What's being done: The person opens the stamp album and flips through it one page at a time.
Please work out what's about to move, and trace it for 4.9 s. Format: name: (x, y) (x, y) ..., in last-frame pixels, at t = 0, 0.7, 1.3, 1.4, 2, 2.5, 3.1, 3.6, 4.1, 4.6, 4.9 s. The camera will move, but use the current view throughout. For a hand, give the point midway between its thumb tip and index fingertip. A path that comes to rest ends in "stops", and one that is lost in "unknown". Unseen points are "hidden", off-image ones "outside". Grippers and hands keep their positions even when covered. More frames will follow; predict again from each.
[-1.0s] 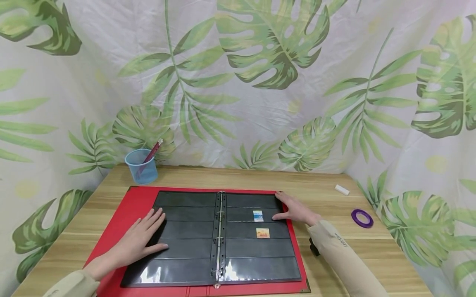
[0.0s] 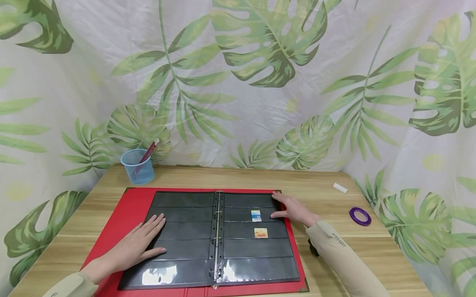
black album page with small blue and orange stamps: (257, 235) (257, 235) (257, 235) (257, 235) (257, 235) (257, 233) (257, 226) (252, 218) (243, 212) (236, 211) (231, 212)
right hand: (262, 204) (262, 204) (261, 205) (261, 205) (264, 201) (270, 203) (271, 189) (264, 171) (241, 160) (229, 159) (220, 157)

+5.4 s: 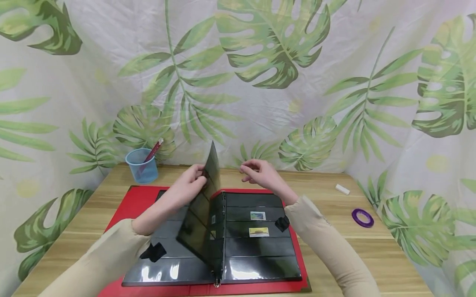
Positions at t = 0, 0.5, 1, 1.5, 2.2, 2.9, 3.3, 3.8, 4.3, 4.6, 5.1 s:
black album page with small blue and orange stamps: (204, 212) (185, 216) (181, 229) (180, 231) (182, 236) stops
left hand: (198, 171) (162, 183) (149, 200) (142, 210) (157, 222) (165, 230) unknown
right hand: (232, 168) (249, 194) (262, 207) (263, 207) (264, 206) (263, 206) (263, 207) (262, 207) (266, 201) (271, 199) (271, 187)

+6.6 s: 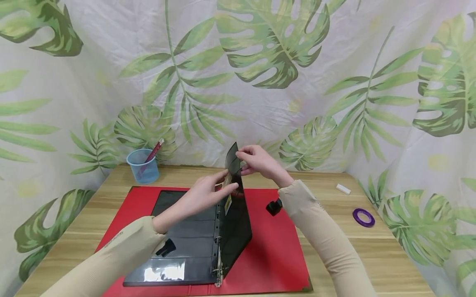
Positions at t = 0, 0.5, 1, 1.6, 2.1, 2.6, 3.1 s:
black album page with wide blue and yellow stamps: (235, 210) (221, 209) (197, 212) (184, 218) (177, 225) (178, 232) (180, 233)
left hand: (224, 178) (218, 176) (188, 174) (162, 186) (147, 203) (141, 213) (143, 219)
right hand: (227, 156) (222, 160) (239, 195) (241, 221) (241, 222) unknown

